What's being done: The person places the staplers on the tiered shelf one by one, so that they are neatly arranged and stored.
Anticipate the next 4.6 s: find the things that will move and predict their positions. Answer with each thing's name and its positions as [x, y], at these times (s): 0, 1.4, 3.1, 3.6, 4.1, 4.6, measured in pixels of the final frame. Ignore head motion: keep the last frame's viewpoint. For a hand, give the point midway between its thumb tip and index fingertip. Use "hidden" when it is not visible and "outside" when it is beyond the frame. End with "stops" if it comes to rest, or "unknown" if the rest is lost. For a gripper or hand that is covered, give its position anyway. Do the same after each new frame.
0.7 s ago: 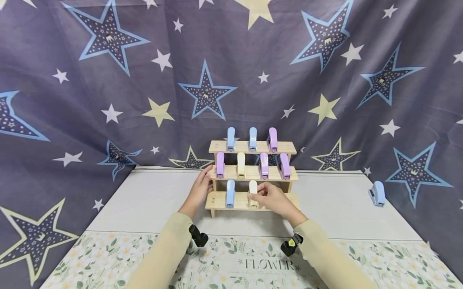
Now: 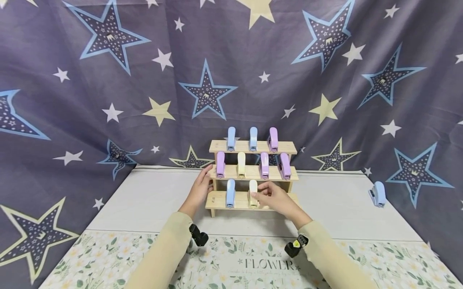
light blue stapler: [378, 193] [378, 193] [377, 194] [372, 198] [359, 201] [334, 195]
right hand: [251, 191] [354, 188] [372, 195] [366, 201] [353, 203] [329, 198]

